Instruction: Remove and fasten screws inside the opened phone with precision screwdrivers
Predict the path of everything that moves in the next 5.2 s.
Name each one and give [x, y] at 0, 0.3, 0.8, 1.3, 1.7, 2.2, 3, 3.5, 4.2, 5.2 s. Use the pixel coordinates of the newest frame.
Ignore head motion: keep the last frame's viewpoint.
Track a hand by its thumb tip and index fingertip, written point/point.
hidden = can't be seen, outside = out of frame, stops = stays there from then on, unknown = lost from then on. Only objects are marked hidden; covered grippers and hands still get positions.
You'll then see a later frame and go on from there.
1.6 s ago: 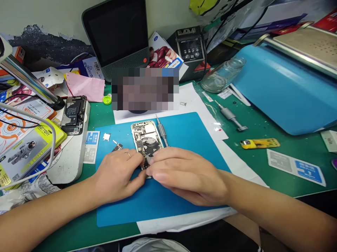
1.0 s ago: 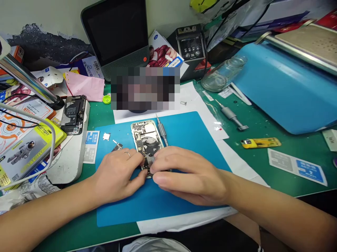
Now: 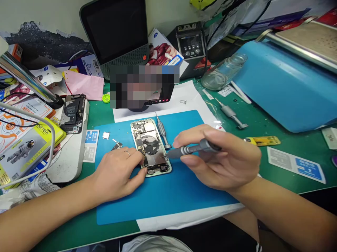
silver-gray precision screwdriver: [192, 149] [207, 125] [176, 118] [179, 125] [177, 127] [187, 137] [204, 132] stops
dark gray precision screwdriver: [162, 130] [162, 130] [162, 130] [162, 130] [162, 130] [162, 130] [169, 129] [182, 126] [204, 124] [195, 119]
left hand: [144, 167]/[140, 168] [145, 168]/[141, 168] [154, 178]/[138, 171] [155, 175]/[140, 172] [155, 174]/[140, 171] [150, 176]/[139, 175] stops
right hand: [183, 157]/[208, 127] [188, 132]/[209, 99] [174, 123]/[167, 125] [176, 126]/[175, 132] [174, 128]/[172, 133] [175, 126]/[171, 130] [169, 131]/[156, 128] [176, 131]/[164, 126] [178, 125]/[174, 125] [175, 125]/[176, 95]

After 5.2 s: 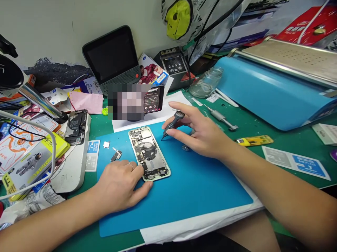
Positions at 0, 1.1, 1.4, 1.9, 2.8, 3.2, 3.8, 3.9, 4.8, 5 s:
dark gray precision screwdriver: [173, 124] [180, 137] [179, 138] [179, 138] [160, 160] [157, 159] [147, 161] stops
right hand: [169, 131]/[165, 106] [170, 145]/[181, 121] [169, 146]/[178, 121] [171, 145]/[187, 120] [157, 163]/[151, 162] [155, 162]/[147, 153] [156, 167]/[145, 165] [156, 166]/[145, 164] [155, 166]/[148, 165] [156, 167]/[148, 166]

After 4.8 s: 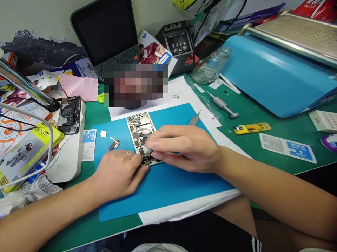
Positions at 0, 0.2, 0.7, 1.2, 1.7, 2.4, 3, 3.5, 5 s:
dark gray precision screwdriver: [147, 150] [147, 150] [147, 148] [145, 147] [147, 147] [148, 146] [148, 146] [149, 147] [147, 141]
left hand: [148, 165]/[135, 168] [148, 166]/[136, 169] [147, 165]/[136, 167] [146, 165]/[136, 168] [146, 165]/[135, 169] [146, 165]/[135, 170] [146, 165]/[135, 169] [147, 166]/[135, 170] [156, 181]/[143, 181]
right hand: [155, 154]/[147, 153] [155, 155]/[147, 154] [155, 155]/[147, 152] [154, 154]/[146, 151] [156, 154]/[151, 152] [155, 154]/[149, 149] [156, 154]/[149, 150] [157, 154]/[150, 150] [148, 147]/[145, 136]

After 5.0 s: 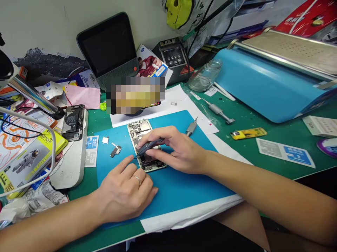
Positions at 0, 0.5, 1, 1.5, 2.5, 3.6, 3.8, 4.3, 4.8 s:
dark gray precision screwdriver: [148, 147] [149, 146] [151, 144] [153, 144] [141, 162] stops
left hand: [158, 187]/[145, 187] [158, 190]/[147, 185] [157, 190]/[147, 182] [157, 194]/[150, 183] [160, 196]/[149, 173] [159, 195]/[147, 178] [159, 195]/[146, 182] [159, 195]/[145, 188] [159, 195]/[146, 185]
right hand: [149, 153]/[146, 143] [148, 153]/[145, 144] [150, 151]/[144, 142] [153, 152]/[148, 137] [152, 168]/[135, 160] [147, 163]/[135, 161] [145, 165]/[135, 163] [147, 165]/[134, 163] [144, 163]/[133, 160]

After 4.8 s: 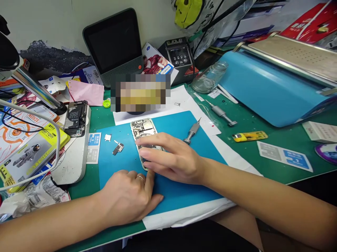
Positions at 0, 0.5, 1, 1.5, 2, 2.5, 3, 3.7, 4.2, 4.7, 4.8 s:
dark gray precision screwdriver: [145, 158] [148, 160] [147, 159] [151, 153] [152, 147] [149, 146] [148, 144] [151, 144] [153, 143] stops
left hand: [161, 193]/[148, 183] [162, 193]/[147, 186] [160, 193]/[146, 187] [161, 195]/[150, 174] [158, 201]/[149, 171] [154, 201]/[140, 167] stops
right hand: [148, 161]/[139, 156] [149, 160]/[140, 156] [150, 159]/[138, 153] [150, 158]/[141, 141] [152, 157]/[152, 130] [147, 155]/[142, 132] [147, 154]/[140, 131] [150, 155]/[146, 129] [151, 153]/[148, 129] [152, 153]/[149, 129] [153, 153]/[150, 127]

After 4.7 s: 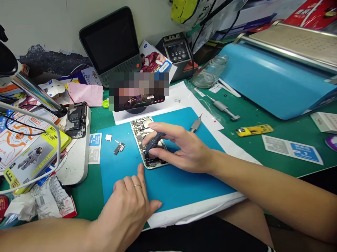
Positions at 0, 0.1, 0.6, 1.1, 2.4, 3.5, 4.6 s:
dark gray precision screwdriver: [153, 142] [154, 140] [155, 140] [155, 140] [197, 196] hidden [170, 122]
left hand: [155, 199]/[141, 166] [155, 198]/[140, 166] [155, 199]/[140, 167] [155, 200]/[138, 167] [153, 198]/[148, 177] [151, 195]/[137, 170] [165, 203]/[155, 166]
right hand: [152, 152]/[147, 127] [153, 151]/[148, 125] [154, 151]/[149, 125] [152, 150]/[149, 125] [166, 154]/[158, 137] unknown

